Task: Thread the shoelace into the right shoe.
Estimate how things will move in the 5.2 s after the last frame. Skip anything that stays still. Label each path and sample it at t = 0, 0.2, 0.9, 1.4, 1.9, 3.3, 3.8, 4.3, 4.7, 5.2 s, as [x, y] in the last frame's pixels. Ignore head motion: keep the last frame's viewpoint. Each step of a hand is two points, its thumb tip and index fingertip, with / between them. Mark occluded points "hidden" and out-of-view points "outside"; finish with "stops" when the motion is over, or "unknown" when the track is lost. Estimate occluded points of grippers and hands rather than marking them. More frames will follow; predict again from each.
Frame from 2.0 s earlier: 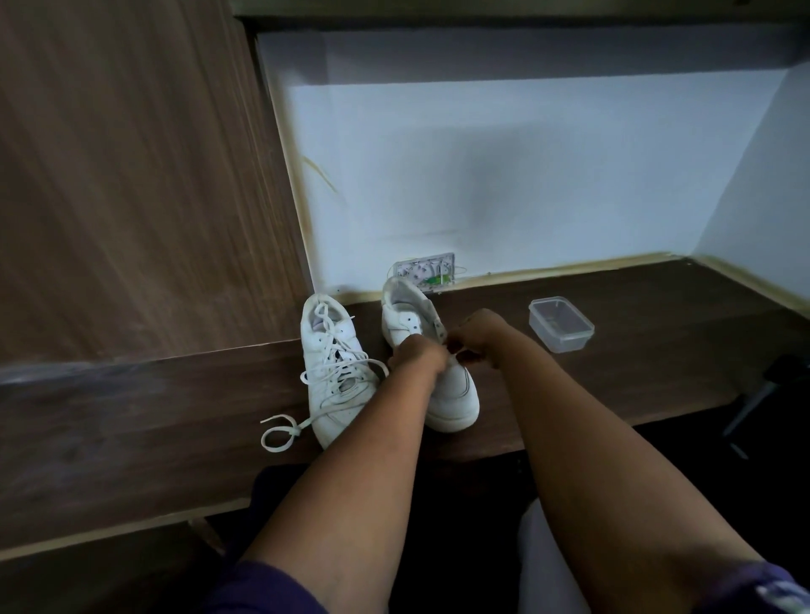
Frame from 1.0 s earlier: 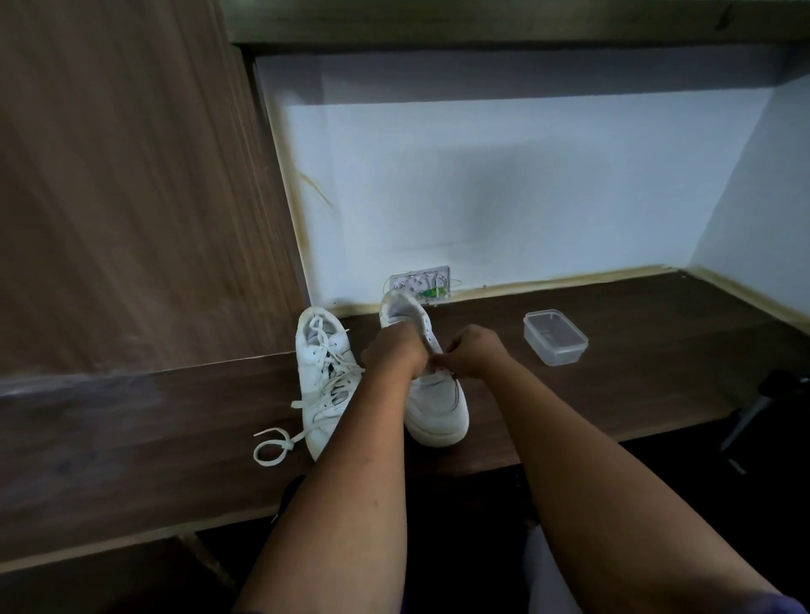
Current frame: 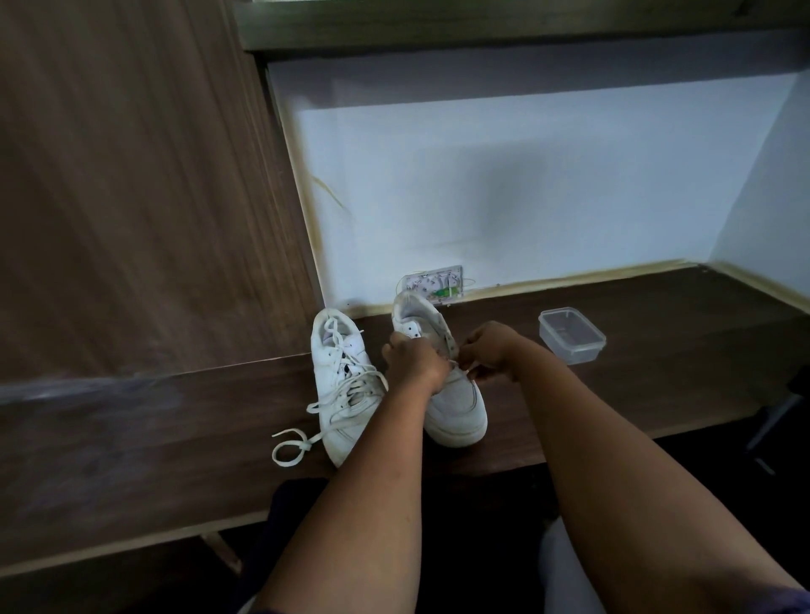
white shoelace: [456, 366] [459, 368] [457, 372] [458, 373] [454, 372] [476, 351] [477, 355] [497, 368] [485, 345] [487, 349]
left hand: [441, 349]/[427, 348] [439, 351]/[424, 351] [438, 359]/[435, 351] [438, 357]/[436, 350] [443, 363]/[445, 359] [379, 311]/[385, 320] [321, 140]/[332, 141] [309, 158]/[314, 166] [429, 76]/[422, 65] outside
right hand: [463, 361]/[464, 363] [462, 361]/[463, 363] [461, 361]/[463, 362] [461, 361]/[464, 355] [460, 365]/[461, 366] [595, 176]/[584, 183] [582, 96]/[573, 99] outside outside outside

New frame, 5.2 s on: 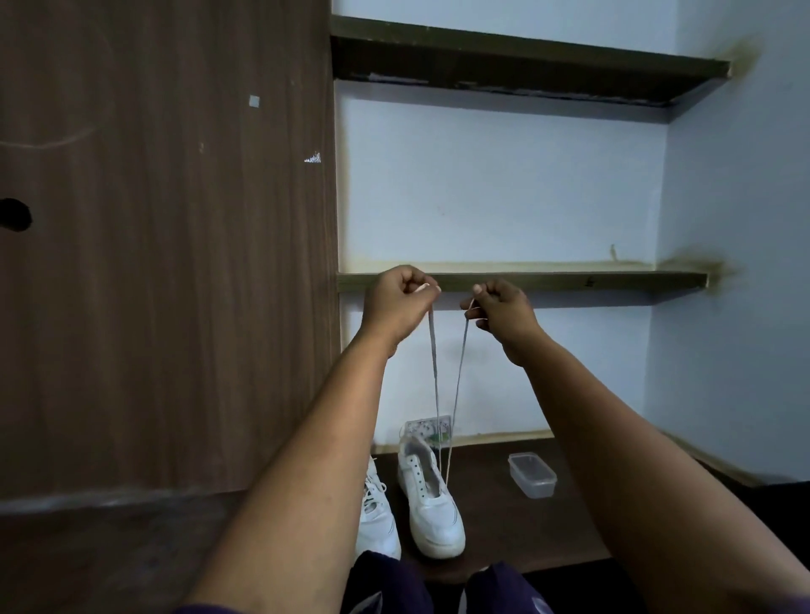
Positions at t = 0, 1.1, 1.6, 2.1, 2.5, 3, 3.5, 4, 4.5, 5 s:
white shoelace: [452, 437] [459, 425] [455, 395] [455, 394] [473, 529] [452, 522] [459, 557] [455, 544] [456, 539] [455, 533]
left hand: [430, 290]/[436, 289] [429, 275]/[436, 276] [456, 265]/[454, 265] [457, 258]/[461, 262] [436, 368]/[437, 369] [424, 439]/[424, 432] [421, 479]/[411, 492] [409, 500]/[410, 492] [410, 501]/[410, 499] [414, 493]/[411, 498]
right hand: [478, 287]/[475, 296] [495, 243]/[493, 250] [472, 243]/[471, 251] [476, 245]/[475, 252] [461, 365]/[463, 371] [430, 431]/[427, 445] [433, 489]/[428, 490] [429, 494]/[421, 494] [428, 502]/[420, 490] [424, 502]/[417, 487]

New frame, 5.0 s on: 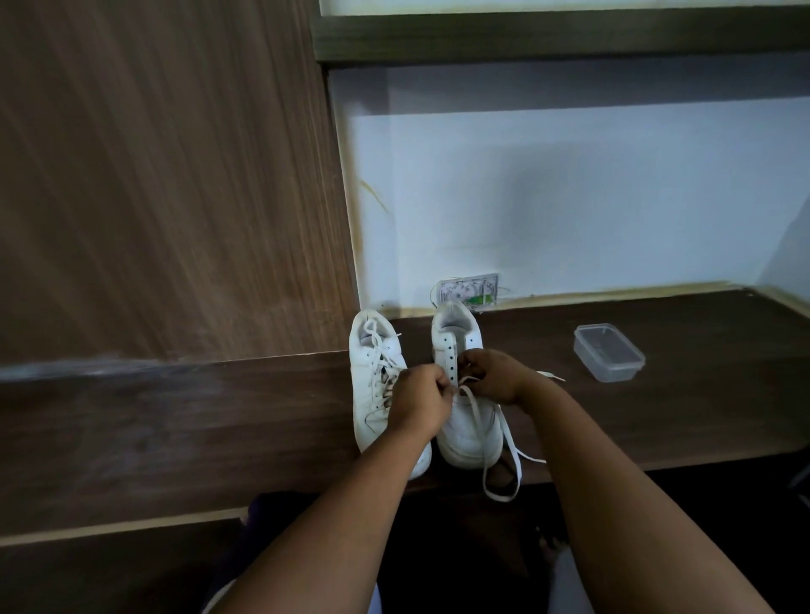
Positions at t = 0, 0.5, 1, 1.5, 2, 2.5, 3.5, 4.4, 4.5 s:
white shoelace: [505, 433] [427, 362] [466, 390] [489, 401] [502, 406] [477, 401] [451, 415] [449, 379] [463, 360]
left hand: [451, 383]/[448, 389] [327, 240]/[322, 248] [447, 383]/[445, 387] [406, 390]/[392, 405] [440, 384]/[439, 385] [465, 391]/[460, 395] [463, 382]/[447, 402] [432, 319]/[437, 327] [413, 326]/[422, 332]
right hand: [464, 391]/[455, 370] [469, 393]/[460, 376] [473, 391]/[465, 380] [488, 383]/[482, 381] [494, 387]/[503, 408] [483, 389]/[507, 407] [494, 377]/[491, 365] [455, 328]/[424, 371] [458, 343]/[448, 363]

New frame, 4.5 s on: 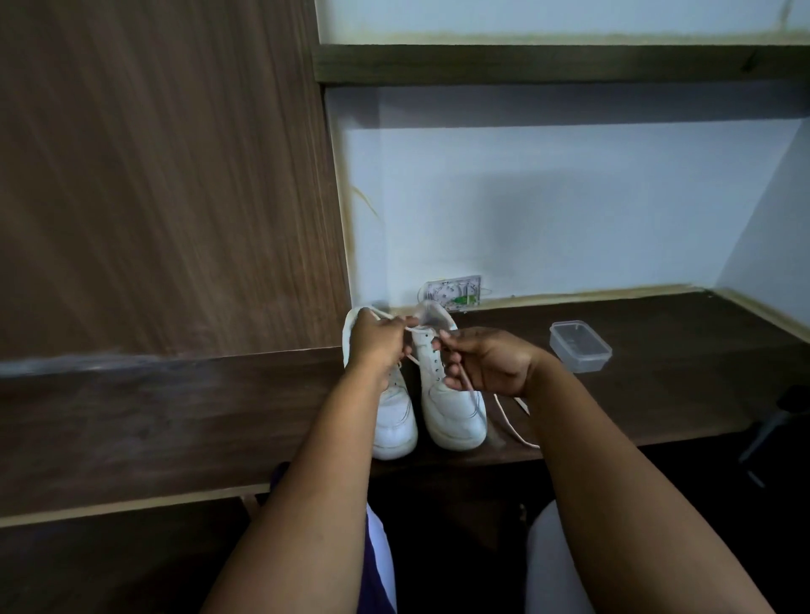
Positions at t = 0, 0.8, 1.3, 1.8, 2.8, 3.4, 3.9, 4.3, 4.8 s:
white shoelace: [445, 347] [475, 378] [478, 379] [482, 390] [484, 391] [485, 391] [484, 390] [479, 392] [500, 370]
left hand: [401, 318]/[409, 323] [439, 327]/[446, 313] [437, 342]/[441, 348] [440, 357]/[438, 356] [440, 358]/[438, 352] [444, 364]/[441, 359] [447, 360]/[440, 358] [454, 362]/[452, 363] [440, 371]/[442, 377]
right hand: [441, 331]/[432, 349] [446, 336]/[451, 346] [473, 341]/[474, 341] [463, 362]/[463, 364] [464, 366]/[464, 362] [464, 363]/[465, 365] [462, 365]/[463, 364] [468, 378]/[465, 367] [595, 331]/[586, 318]

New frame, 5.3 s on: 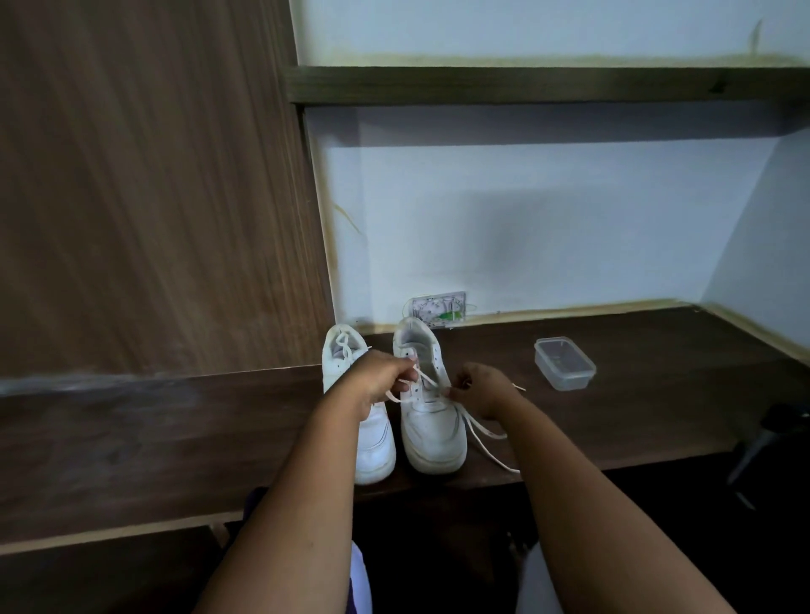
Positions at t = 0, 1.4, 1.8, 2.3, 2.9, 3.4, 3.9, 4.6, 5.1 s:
white shoelace: [461, 406] [483, 384] [486, 394] [482, 405] [472, 424] [508, 389] [478, 421] [492, 428] [510, 387]
left hand: [416, 357]/[418, 376] [426, 371]/[405, 381] [434, 371]/[401, 381] [458, 370]/[443, 385] [405, 324]/[414, 327] [401, 343]/[408, 347] [424, 360]/[431, 374] [411, 341]/[412, 365] [411, 386]/[404, 389]
right hand: [444, 390]/[456, 385] [544, 354]/[558, 358] [528, 383]/[534, 380] [476, 393]/[484, 405] [460, 410]/[470, 412] [427, 439]/[404, 414] [445, 368]/[448, 371] [442, 385]/[445, 385] [433, 400]/[433, 398]

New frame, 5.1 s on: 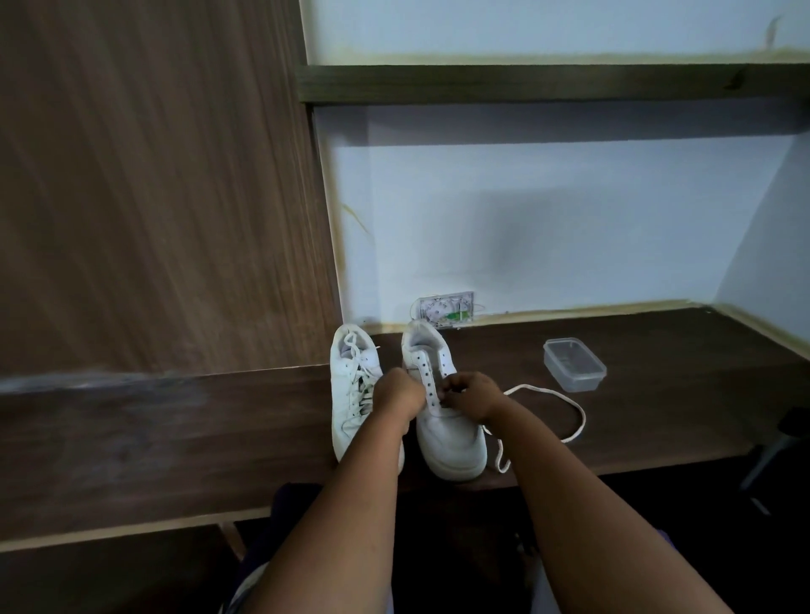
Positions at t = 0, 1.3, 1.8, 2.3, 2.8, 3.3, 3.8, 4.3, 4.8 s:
white shoelace: [519, 389] [482, 411] [409, 384] [438, 401] [439, 404] [465, 401] [464, 398] [458, 380] [469, 399]
left hand: [419, 386]/[412, 389] [392, 354]/[403, 365] [270, 258]/[273, 269] [392, 299]/[413, 326] [412, 359]/[412, 360] [430, 373]/[440, 372] [435, 363]/[448, 364] [440, 367]/[440, 374] [436, 392]/[452, 391]
right hand: [442, 401]/[441, 399] [439, 404]/[440, 395] [433, 409]/[434, 393] [435, 347]/[424, 327] [460, 358]/[454, 357] [460, 373]/[450, 370] [457, 362]/[453, 358] [464, 350]/[503, 351] [444, 377]/[463, 389]

